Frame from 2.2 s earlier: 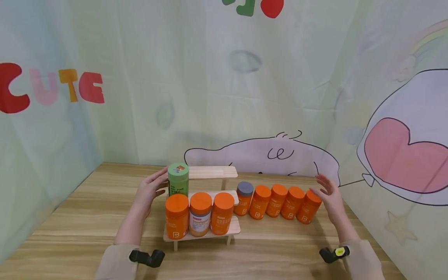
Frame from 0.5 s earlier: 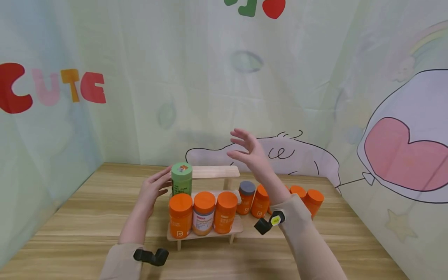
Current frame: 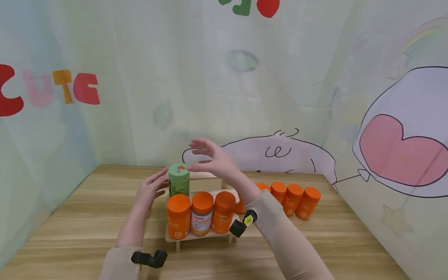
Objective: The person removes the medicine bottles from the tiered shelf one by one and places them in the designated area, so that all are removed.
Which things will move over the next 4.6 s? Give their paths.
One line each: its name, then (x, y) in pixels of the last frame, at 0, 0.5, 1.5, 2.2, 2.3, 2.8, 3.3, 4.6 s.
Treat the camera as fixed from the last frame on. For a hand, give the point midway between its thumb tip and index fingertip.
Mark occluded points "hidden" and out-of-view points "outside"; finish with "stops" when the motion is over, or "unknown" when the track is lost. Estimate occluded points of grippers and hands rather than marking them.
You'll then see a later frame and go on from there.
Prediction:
green medicine bottle: (179, 180) (179, 180) (181, 181) (197, 176) (200, 176) (223, 173) (248, 175) (252, 215)
right hand: (183, 152) (169, 168) (169, 173) (186, 168) (190, 167) (213, 162) (239, 164) (240, 206)

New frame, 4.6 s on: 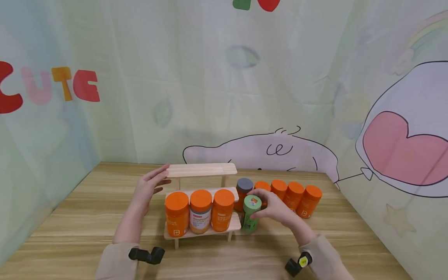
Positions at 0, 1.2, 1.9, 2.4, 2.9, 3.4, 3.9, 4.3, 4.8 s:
orange medicine bottle: (222, 210) (222, 210) (222, 210) (223, 210) (224, 208) (245, 189) (273, 181) (279, 194) (272, 209)
right hand: (239, 204) (236, 189) (215, 199) (213, 201) (215, 197) (237, 178) (264, 172) (269, 184) (262, 199)

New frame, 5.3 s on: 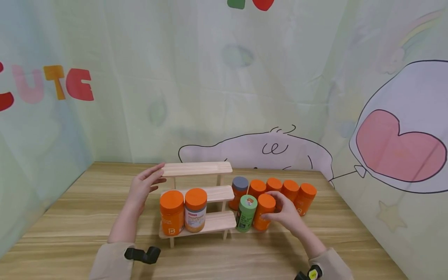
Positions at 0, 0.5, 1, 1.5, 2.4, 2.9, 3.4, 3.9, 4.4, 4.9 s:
orange bottle with white label: (195, 210) (195, 210) (195, 210) (195, 210) (195, 210) (195, 210) (195, 210) (198, 208) (220, 196) (254, 180)
right hand: (254, 203) (254, 201) (247, 181) (226, 175) (187, 196) (186, 198) (186, 198) (189, 196) (211, 183) (246, 169)

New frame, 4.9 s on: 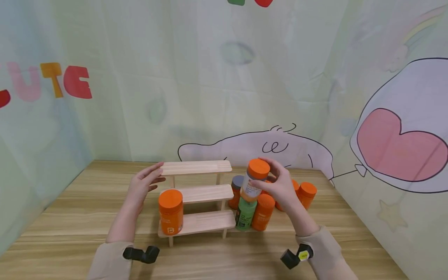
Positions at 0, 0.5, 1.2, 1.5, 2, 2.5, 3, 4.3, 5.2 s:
orange bottle with white label: (254, 180) (285, 179) (285, 200) (284, 206) (281, 211) stops
right hand: (246, 169) (275, 167) (276, 189) (274, 196) (272, 200) (272, 200) (272, 185) (183, 187) (160, 199)

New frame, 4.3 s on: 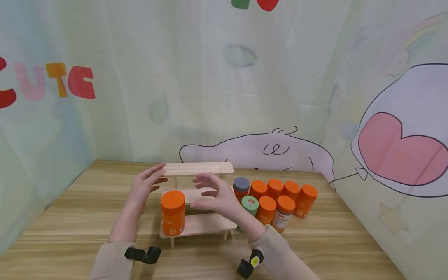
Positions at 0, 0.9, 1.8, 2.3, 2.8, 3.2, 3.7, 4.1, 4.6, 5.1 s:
orange medicine bottle with B logo: (173, 213) (173, 213) (185, 209) (222, 197) (257, 186) (286, 180) (307, 188) (305, 200) (300, 211) (299, 213)
right hand: (186, 187) (163, 200) (175, 196) (213, 185) (249, 174) (277, 169) (298, 175) (295, 189) (291, 199) (289, 201)

